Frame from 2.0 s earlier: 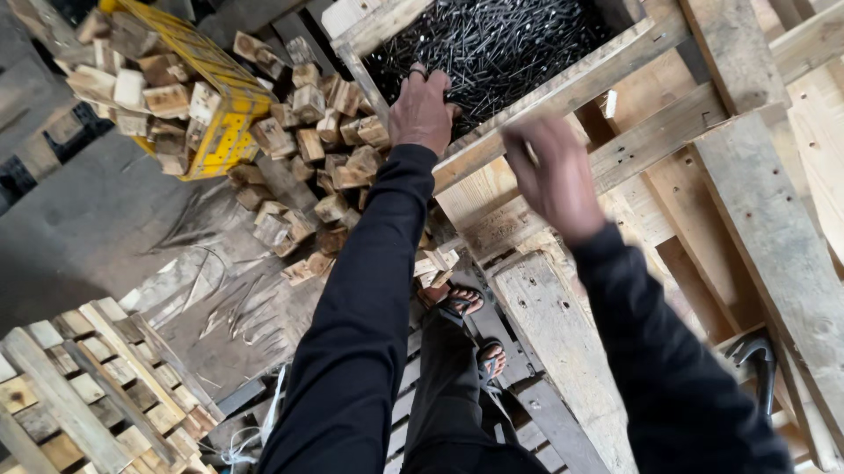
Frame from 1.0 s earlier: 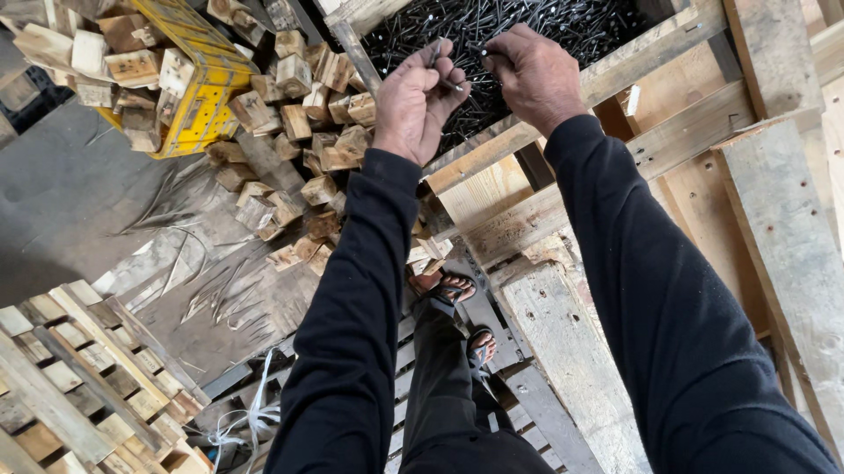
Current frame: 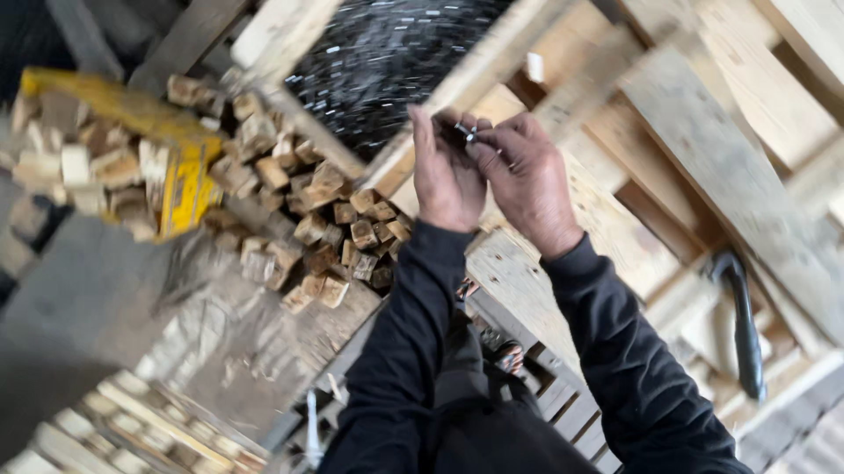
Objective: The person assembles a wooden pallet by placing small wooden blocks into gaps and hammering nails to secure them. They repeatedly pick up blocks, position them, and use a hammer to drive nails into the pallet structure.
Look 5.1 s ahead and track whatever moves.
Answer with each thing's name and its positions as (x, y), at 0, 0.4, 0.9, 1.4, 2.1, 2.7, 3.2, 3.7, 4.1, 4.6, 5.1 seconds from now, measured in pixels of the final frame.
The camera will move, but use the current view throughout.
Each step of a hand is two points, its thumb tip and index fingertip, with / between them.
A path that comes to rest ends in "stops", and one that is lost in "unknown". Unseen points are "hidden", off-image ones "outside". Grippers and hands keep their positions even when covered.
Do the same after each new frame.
claw hammer with black handle: (744, 323) (744, 323) (744, 323) (744, 323) (743, 327) outside outside outside outside outside outside
handful of nails: (464, 134) (682, 337) outside outside outside (711, 463) outside outside outside (738, 471) (740, 460)
weathered pale wooden plank: (534, 300) (534, 300) (534, 300) (534, 300) (534, 300) (569, 341) (594, 366) (609, 388) stops
left hand: (408, 115)/(449, 123) (655, 284)/(673, 313) outside outside outside outside/(721, 470) outside outside outside outside/(743, 467) (743, 470)/(746, 461)
right hand: (475, 152)/(476, 138) (691, 385)/(726, 359) outside outside (789, 402)/(801, 394) outside outside outside outside outside outside

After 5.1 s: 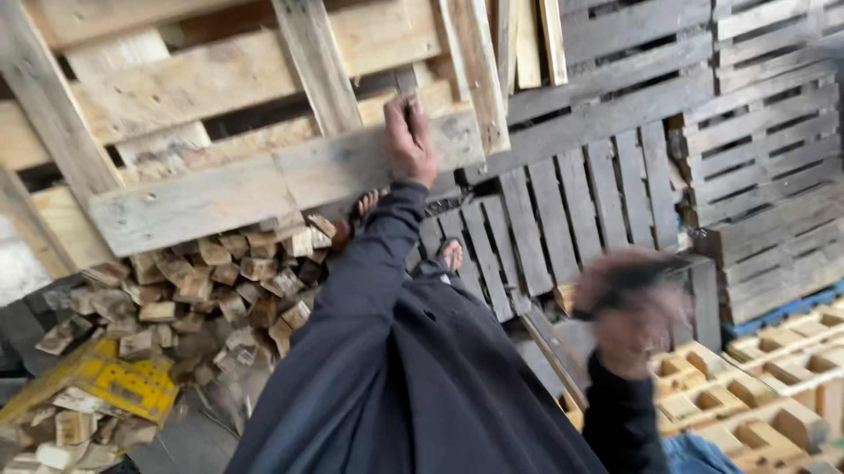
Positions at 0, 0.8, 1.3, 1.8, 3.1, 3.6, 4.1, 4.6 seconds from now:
claw hammer with black handle: (659, 270) (497, 220) (498, 218) (475, 218) (501, 196) (502, 204) (493, 195) (490, 195)
handful of nails: (407, 103) (417, 108) (408, 145) (417, 133) (377, 83) (376, 79) (376, 72) (379, 78)
left hand: (416, 106)/(415, 96) (423, 100)/(421, 105) (404, 118)/(406, 127) (435, 135)/(431, 126) (386, 78)/(382, 77) (386, 74)/(381, 71) (384, 75)/(382, 71) (386, 75)/(374, 67)
right hand: (630, 300)/(613, 294) (499, 247)/(499, 254) (497, 252)/(496, 267) (474, 256)/(470, 270) (507, 227)/(503, 237) (511, 226)/(503, 234) (502, 213)/(502, 232) (490, 228)/(493, 233)

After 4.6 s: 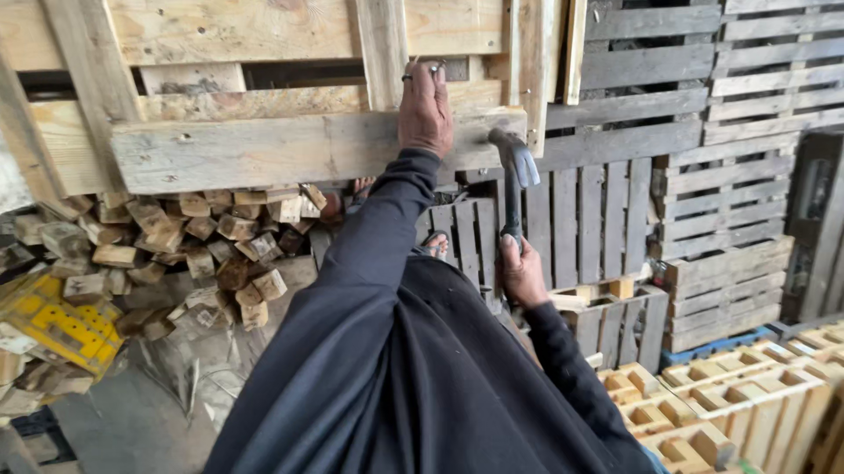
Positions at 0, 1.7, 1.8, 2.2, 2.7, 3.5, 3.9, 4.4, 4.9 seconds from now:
claw hammer with black handle: (512, 204) outside (346, 4) stops
handful of nails: (431, 70) (129, 131) (128, 129) (135, 139) (148, 141) (133, 142) (138, 111) (144, 70) (116, 80)
weathered pale wooden plank: (316, 150) (338, 93) (344, 95) (347, 112) (348, 117) (350, 109) (305, 101) (302, 92) (294, 94)
small wooden block: hidden hidden hidden (207, 171) hidden hidden (188, 152) (192, 130) (192, 130)
left hand: (440, 69)/(428, 58) (138, 106)/(127, 122) (143, 110)/(145, 125) (153, 133)/(156, 142) (160, 137)/(163, 146) (157, 135)/(157, 159) (158, 96)/(140, 103) (159, 75)/(143, 87) (131, 73)/(127, 111)
right hand: (511, 237)/(510, 241) (345, 37)/(339, 25) (310, 170)/(289, 162) (273, 154)/(248, 148) (233, 156)/(205, 146) (266, 136)/(230, 130) (236, 157)/(255, 119) (267, 133)/(296, 92) (245, 169)/(242, 177)

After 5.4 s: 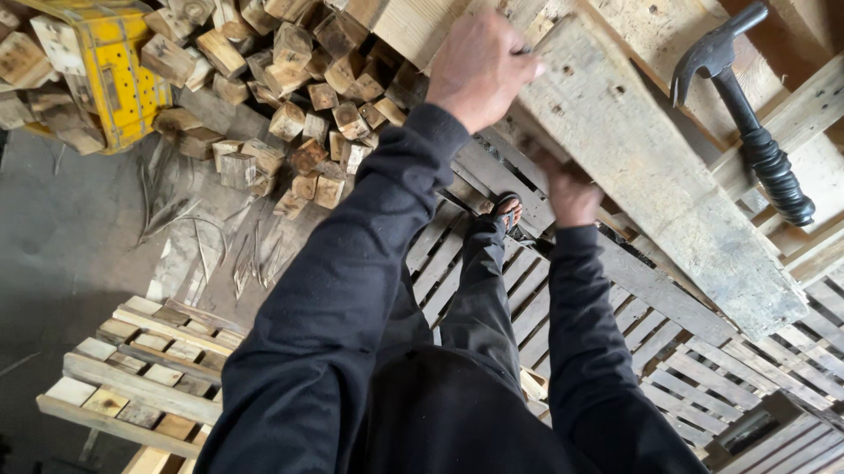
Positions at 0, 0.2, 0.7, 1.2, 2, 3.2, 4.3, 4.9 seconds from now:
handful of nails: (524, 53) (499, 72) (492, 86) (486, 92) (498, 89) hidden hidden hidden
weathered pale wooden plank: (659, 182) (651, 192) (653, 199) (647, 199) (645, 222) (612, 215) (611, 222) (615, 223)
small wooden block: (538, 134) (514, 143) (512, 144) (501, 139) hidden hidden hidden hidden
left hand: (540, 61)/(518, 72) (523, 78)/(497, 87) (508, 93)/(488, 95) (506, 98)/(486, 91) (501, 101)/(512, 87) (576, 238)/(637, 167) (565, 233)/(629, 171) (572, 244)/(634, 176)
right hand: (538, 144)/(558, 140) (503, 159)/(516, 142) (494, 151)/(521, 120) (514, 128)/(517, 120) (502, 196)/(517, 172) (577, 238)/(597, 219) (567, 230)/(595, 214) (570, 235)/(592, 220)

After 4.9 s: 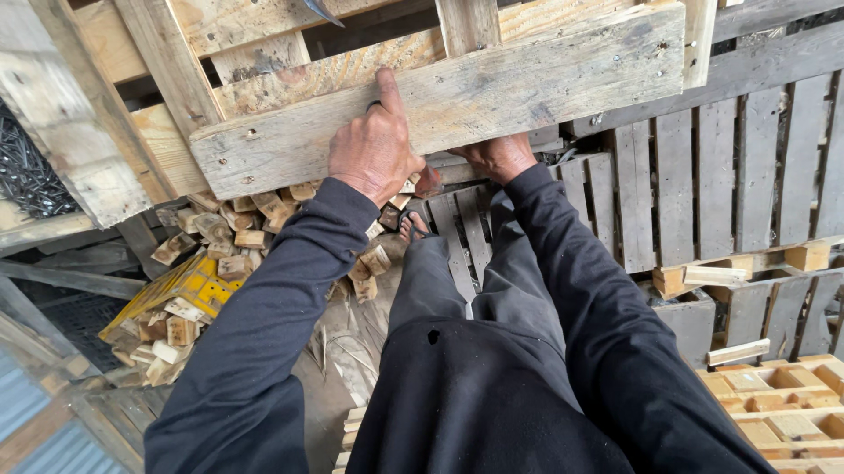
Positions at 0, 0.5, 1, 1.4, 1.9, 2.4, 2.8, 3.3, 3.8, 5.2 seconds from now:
claw hammer with black handle: (320, 11) (320, 11) (320, 11) (320, 11) (445, 105) (541, 178) (513, 360) (510, 231) (513, 202) outside
handful of nails: hidden hidden hidden (385, 107) (412, 89) (396, 95) (385, 101) (396, 75) (425, 102) (364, 55)
left hand: (422, 158)/(377, 66) (427, 163)/(377, 71) (415, 167)/(369, 70) (388, 101)/(388, 92) (404, 92)/(392, 90) (347, 86)/(357, 106) (398, 98)/(401, 101) (425, 69)/(413, 65) (446, 104)/(440, 94) (364, 40)/(366, 36)
right hand: (439, 144)/(447, 111) (441, 145)/(448, 115) (421, 150)/(440, 93) (513, 220)/(507, 188) unknown

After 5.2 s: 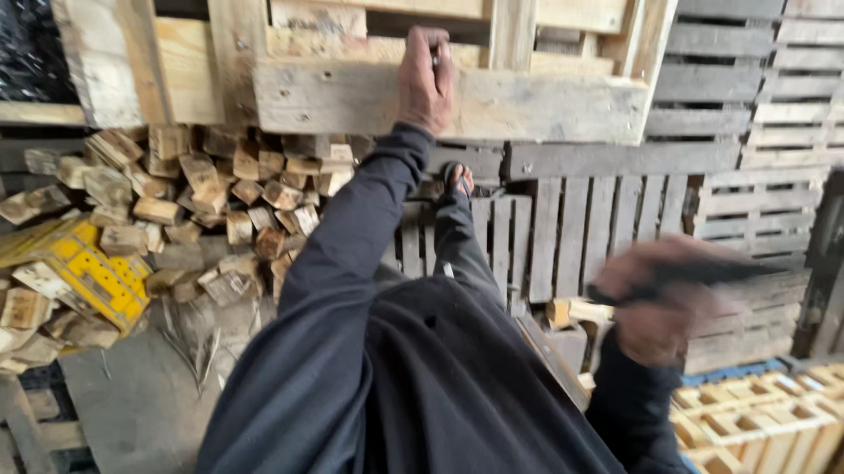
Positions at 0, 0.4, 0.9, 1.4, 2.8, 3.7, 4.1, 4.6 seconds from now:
claw hammer with black handle: (712, 271) (587, 171) (542, 181) (517, 170) (508, 185) (518, 155) (639, 154) (639, 140)
handful of nails: (435, 55) (431, 48) (423, 50) (422, 42) (438, 101) (381, 23) (378, 13) (371, 10)
left hand: (442, 45)/(440, 42) (437, 40)/(436, 45) (432, 38)/(423, 38) (431, 32)/(431, 44) (457, 104)/(456, 94) (388, 9)/(388, 15) (387, 2)/outside (375, 3)/outside
right hand: (687, 291)/(668, 274) (576, 227)/(565, 240) (534, 220)/(529, 233) (511, 214)/(509, 226) (506, 222)/(506, 231) (535, 200)/(541, 200) (594, 173)/(581, 157) (620, 149)/(610, 153)

